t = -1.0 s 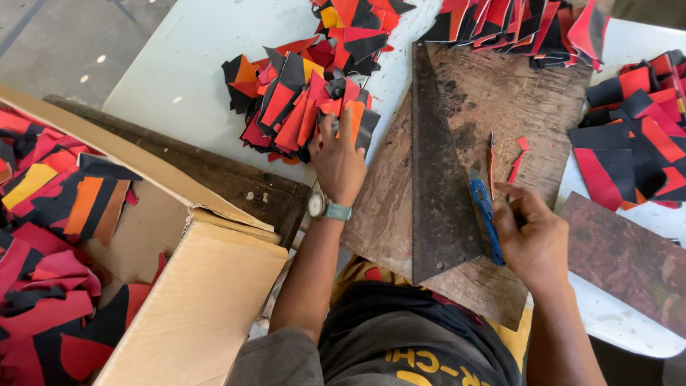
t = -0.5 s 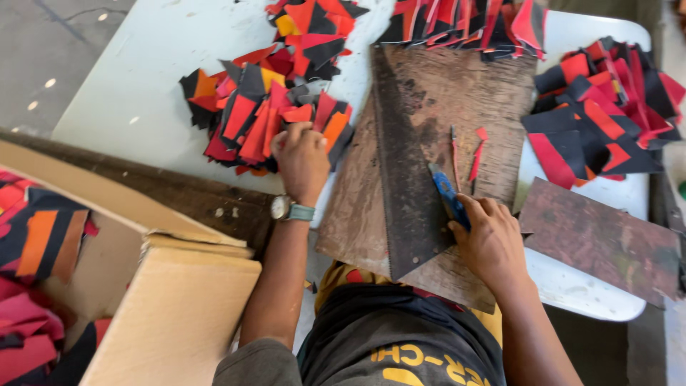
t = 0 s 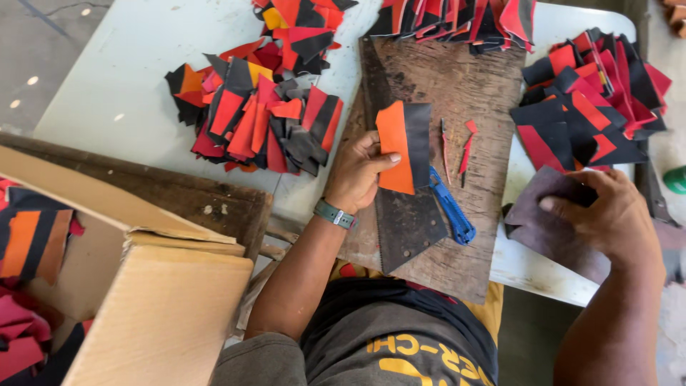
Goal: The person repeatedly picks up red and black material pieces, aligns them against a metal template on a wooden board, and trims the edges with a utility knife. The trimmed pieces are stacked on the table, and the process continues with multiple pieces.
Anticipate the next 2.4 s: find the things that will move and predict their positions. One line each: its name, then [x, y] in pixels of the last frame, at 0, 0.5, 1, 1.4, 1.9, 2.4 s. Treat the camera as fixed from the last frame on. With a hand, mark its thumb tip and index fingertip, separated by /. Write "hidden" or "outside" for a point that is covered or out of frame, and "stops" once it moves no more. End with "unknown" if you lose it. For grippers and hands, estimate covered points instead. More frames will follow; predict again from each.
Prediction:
rectangular metal template: [560, 223] [528, 196] [520, 193] [508, 193] [509, 188] [502, 193]
orange and black material piece: [404, 147] [456, 208] [446, 206] [436, 204] [433, 202] [429, 179]
left hand: [395, 156]/[395, 135] [460, 175]/[476, 167] [451, 175]/[454, 176] [439, 172]/[448, 173] [432, 169]/[444, 165] [421, 166]/[427, 168]
right hand: [549, 205]/[572, 183] [515, 156]/[536, 150] [508, 173]/[539, 140] [515, 184]/[541, 147] [506, 176]/[529, 135] [503, 187]/[515, 158]

